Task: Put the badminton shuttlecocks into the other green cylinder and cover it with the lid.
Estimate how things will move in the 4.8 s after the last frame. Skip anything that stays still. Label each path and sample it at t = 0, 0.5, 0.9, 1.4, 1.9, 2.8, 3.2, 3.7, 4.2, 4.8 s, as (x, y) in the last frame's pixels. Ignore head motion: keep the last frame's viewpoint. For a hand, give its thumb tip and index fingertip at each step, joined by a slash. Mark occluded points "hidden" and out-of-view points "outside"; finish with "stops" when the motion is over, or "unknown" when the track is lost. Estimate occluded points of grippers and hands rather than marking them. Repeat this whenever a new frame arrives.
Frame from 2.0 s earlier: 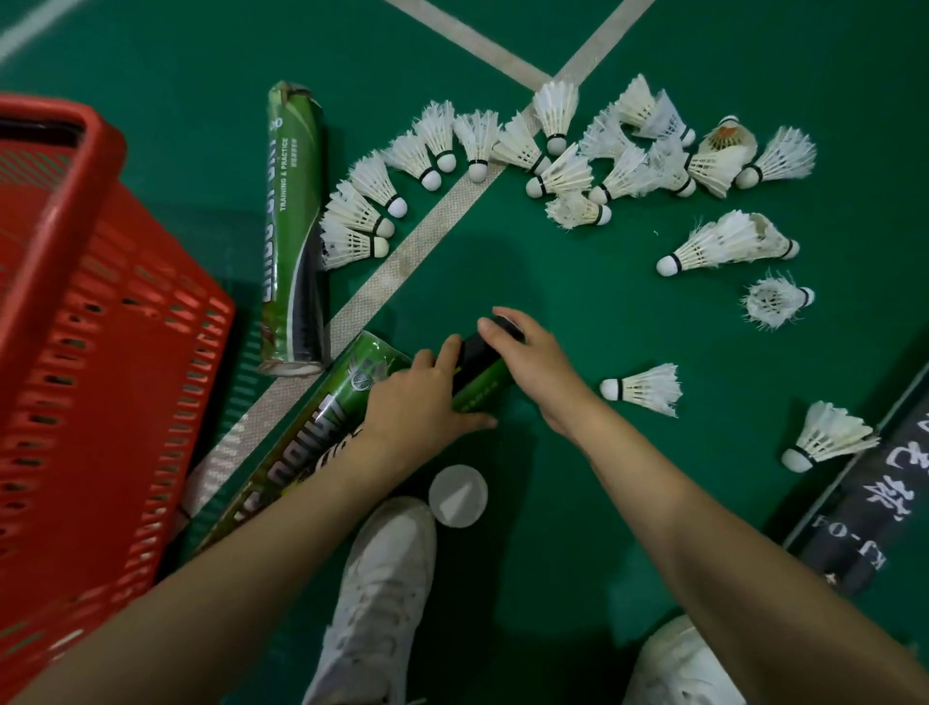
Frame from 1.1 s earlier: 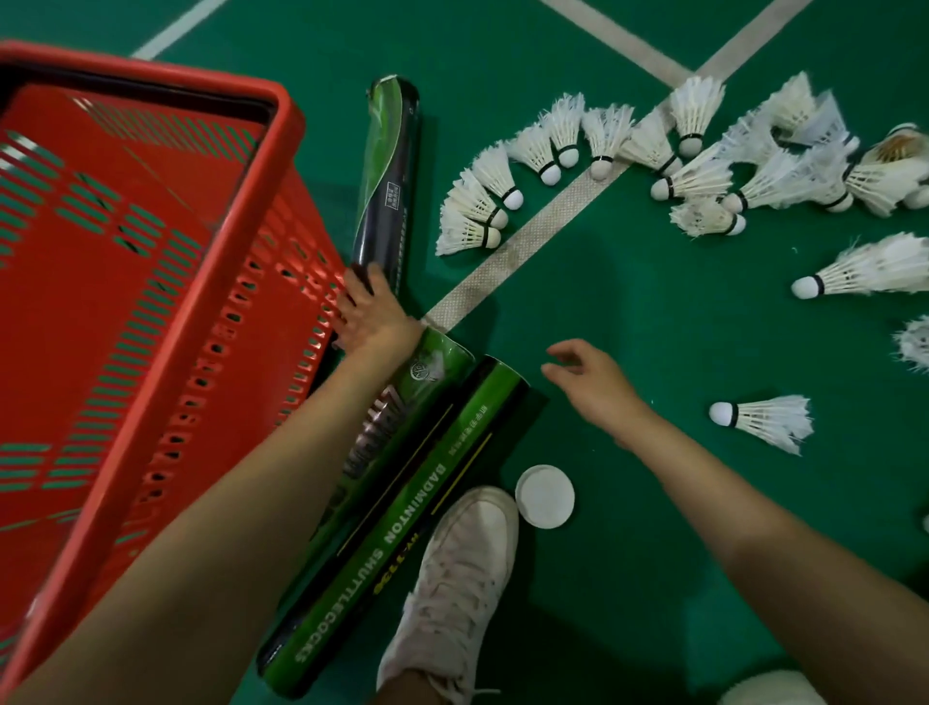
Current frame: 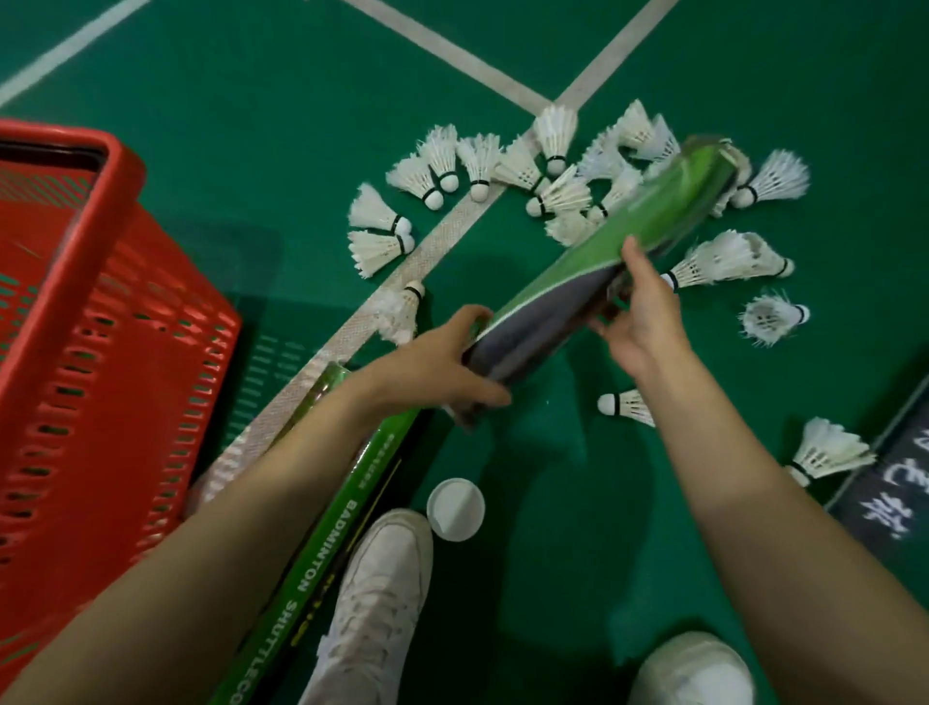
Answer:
green practice tube with torn rim: (595, 276) (507, 343) (462, 398) (416, 400) (417, 396) (447, 348) (437, 344) (438, 365) (441, 374) (369, 381)
white shuttlecock: (627, 406) (627, 406) (639, 406) (663, 332) (655, 342) hidden hidden hidden hidden hidden
white shuttlecock: (697, 267) (697, 267) (697, 267) (697, 267) (697, 267) (689, 269) (651, 281) (638, 341) (548, 450) (548, 450)
white shuttlecock: (729, 256) (729, 256) (729, 256) (729, 256) (729, 256) (720, 256) (684, 270) (666, 305) (732, 266) hidden
left hand: (513, 395)/(500, 321) (562, 373)/(569, 264) (557, 417)/(525, 322) (517, 406)/(509, 322) (515, 404)/(506, 320) (536, 344)/(525, 264) (524, 344)/(510, 266) (525, 369)/(516, 287) (531, 381)/(526, 290) (468, 367)/(444, 283)
right hand: (618, 235)/(606, 246) (619, 313)/(589, 321) (640, 417)/(654, 406) (653, 370)/(675, 330) (669, 337)/(670, 327) (698, 268)/(728, 244) (669, 287)/(680, 288) (668, 307)/(669, 291) (769, 274)/(782, 260) (589, 279)/(580, 282)

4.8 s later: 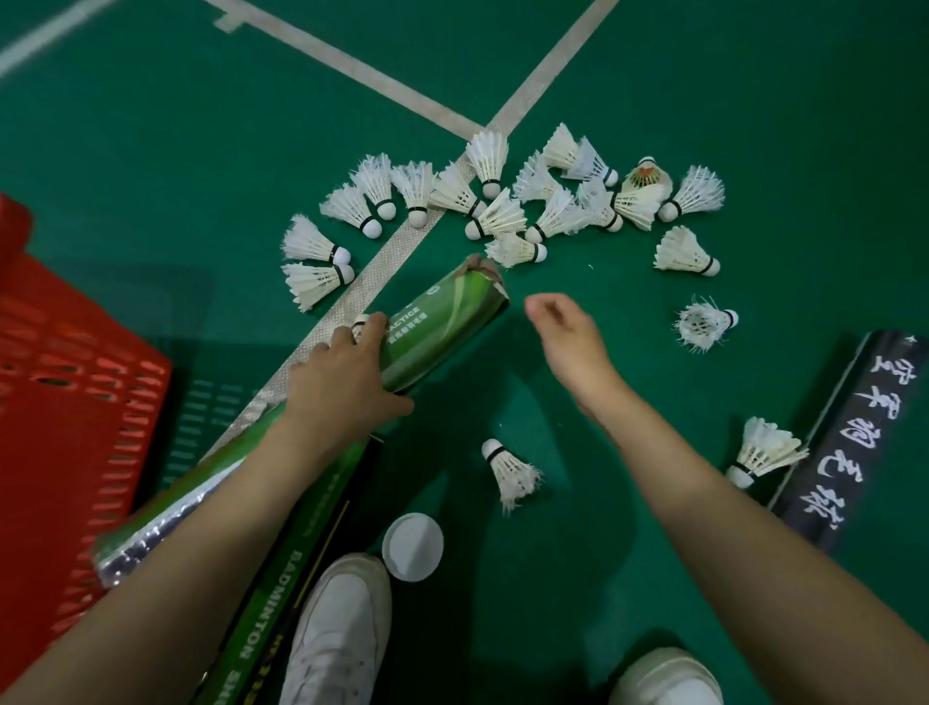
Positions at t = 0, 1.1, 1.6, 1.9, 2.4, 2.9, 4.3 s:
green practice tube with torn rim: (312, 422) (330, 398) (338, 411) (328, 405) (302, 391) (302, 398) (320, 483)
white shuttlecock: (511, 474) (511, 474) (511, 474) (511, 474) (511, 474) (511, 474) (571, 398)
white shuttlecock: (498, 217) (498, 217) (498, 217) (498, 217) (491, 216) (501, 257) hidden
left hand: (412, 399)/(382, 315) (414, 386)/(391, 307) (422, 406)/(406, 319) (406, 399)/(389, 312) (385, 371)/(359, 290) (382, 380)/(356, 299) (415, 482)/(404, 384)
right hand: (526, 302)/(518, 304) (537, 250)/(537, 247) (536, 251)/(495, 294) (499, 245)/(477, 290) (485, 208)/(492, 204) (504, 249)/(503, 243) (561, 400)/(574, 384)

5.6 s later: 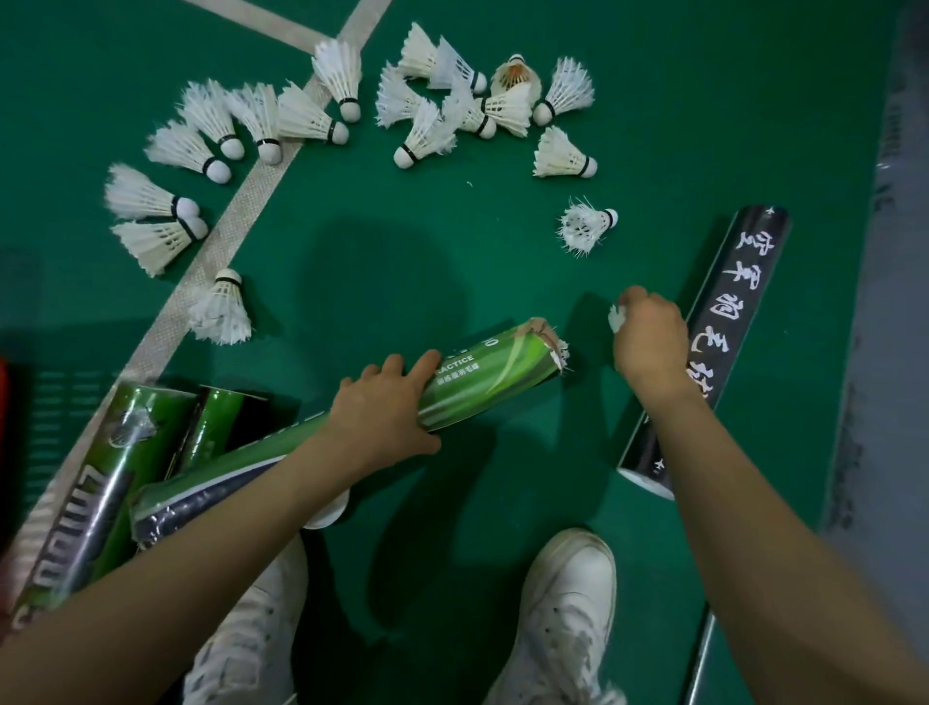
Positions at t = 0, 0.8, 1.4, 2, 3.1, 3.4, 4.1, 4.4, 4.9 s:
green practice tube with torn rim: (356, 433) (307, 405) (338, 365) (287, 385) (313, 334) (294, 330) (236, 387) (236, 385) (222, 365)
white shuttlecock: (618, 317) (519, 256) hidden hidden hidden hidden hidden hidden hidden
white shuttlecock: (586, 225) (586, 225) (583, 222) (514, 227) hidden hidden hidden hidden hidden
white shuttlecock: (562, 156) (562, 156) (562, 156) (562, 156) (560, 151) (556, 138) (430, 194) hidden hidden
left hand: (442, 434)/(436, 344) (393, 397)/(384, 303) (430, 353)/(413, 273) (379, 376)/(358, 277) (407, 319)/(383, 246) (393, 317)/(368, 237) (341, 364)/(305, 259) (343, 342)/(299, 251) (316, 328)/(274, 249)
right hand: (640, 323)/(631, 295) (536, 253)/(522, 232) (569, 245)/(568, 221) (504, 231)/(508, 241) (550, 201)/(550, 154) (558, 163)/(564, 145) (421, 178)/(420, 195) (402, 168)/(387, 196) (394, 129)/(394, 121)

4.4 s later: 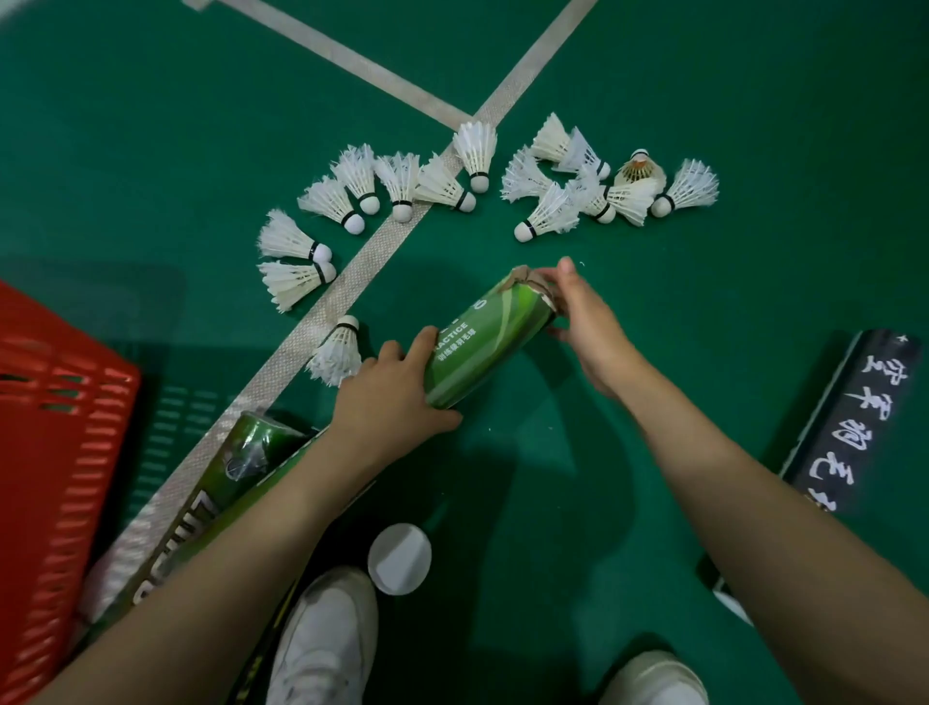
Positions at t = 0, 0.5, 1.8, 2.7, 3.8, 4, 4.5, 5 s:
green practice tube with torn rim: (356, 439) (342, 415) (182, 535) (186, 504) (235, 410) (244, 387) (241, 397) (225, 441)
white shuttlecock: (337, 352) (337, 352) (337, 352) (433, 283) hidden hidden hidden hidden
white shuttlecock: (443, 185) (443, 185) (443, 185) (443, 185) (443, 185) (431, 177) (451, 210) hidden
left hand: (461, 412)/(433, 318) (432, 391)/(404, 308) (304, 501)/(265, 396) (284, 470)/(235, 375) (327, 366)/(286, 286) (335, 351)/(299, 273) (331, 362)/(294, 275) (318, 418)/(271, 323)
right hand: (551, 258)/(520, 275) (528, 210)/(527, 201) (352, 338)/(345, 322) (436, 291)/(451, 289) (444, 220)/(420, 165) (452, 199)/(419, 164) (455, 184)/(456, 186) (363, 237)/(364, 226)

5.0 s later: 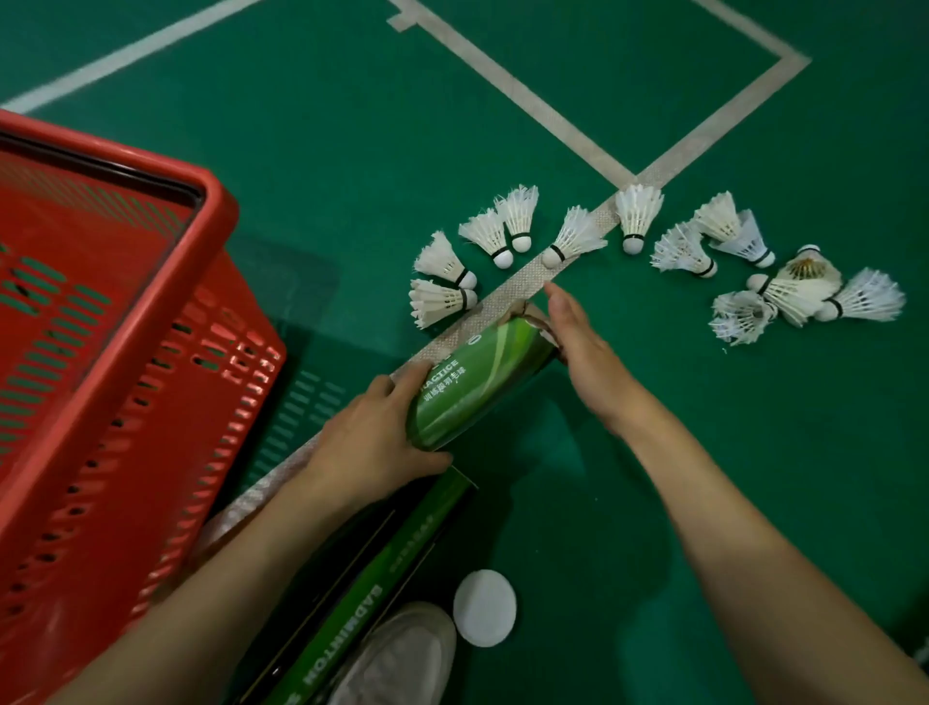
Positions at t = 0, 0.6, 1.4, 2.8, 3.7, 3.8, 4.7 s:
green practice tube with torn rim: (370, 451) (275, 456) (363, 464) (351, 415) (370, 434) (368, 434) (347, 524)
white shuttlecock: (440, 302) (424, 301) (540, 293) hidden hidden hidden hidden
white shuttlecock: (443, 260) (443, 260) (443, 260) (517, 256) (546, 294) (538, 292) (642, 464)
left hand: (457, 452)/(433, 348) (352, 436)/(288, 361) (452, 457)/(427, 350) (421, 416)/(389, 324) (456, 426)/(440, 326) (451, 429)/(435, 330) (457, 533)/(474, 421)
right hand: (554, 294)/(541, 276) (457, 332)/(407, 289) (546, 279)/(529, 293) (529, 237)/(541, 252) (549, 292)/(541, 286) (538, 290)/(530, 286) (639, 438)/(655, 414)

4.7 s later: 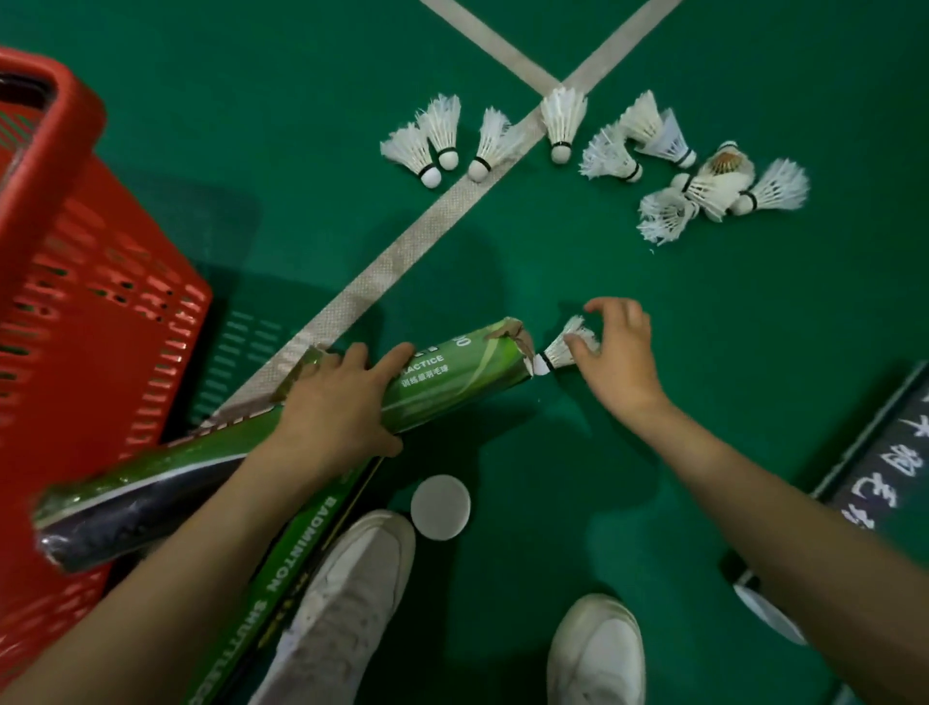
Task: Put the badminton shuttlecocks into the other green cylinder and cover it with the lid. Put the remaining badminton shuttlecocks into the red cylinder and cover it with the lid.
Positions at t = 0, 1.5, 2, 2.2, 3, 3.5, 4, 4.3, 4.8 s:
green practice tube with torn rim: (290, 440) (310, 464) (351, 451) (353, 448) (359, 429) (318, 376) (324, 298) (321, 304) (356, 302)
white round lid: (440, 507) (543, 414) (546, 406) stops
white round lid: hidden (555, 394) (573, 336) (561, 329) hidden hidden hidden hidden hidden
white shuttlecock: (566, 346) (532, 324) stops
left hand: (403, 438)/(408, 332) (409, 467)/(405, 361) (440, 465)/(431, 348) (442, 464)/(433, 344) (450, 436)/(433, 315) (420, 374)/(376, 271) (405, 279)/(362, 217) (458, 286)/(446, 227) (704, 429)/(701, 400)
right hand: (572, 335)/(586, 312) (524, 410)/(538, 364) (567, 308)/(531, 296) (555, 293)/(510, 286) (521, 272)/(514, 246) (451, 224)/(453, 224) (450, 227)/(458, 198) (508, 249)/(523, 224) (836, 433)/(882, 386)

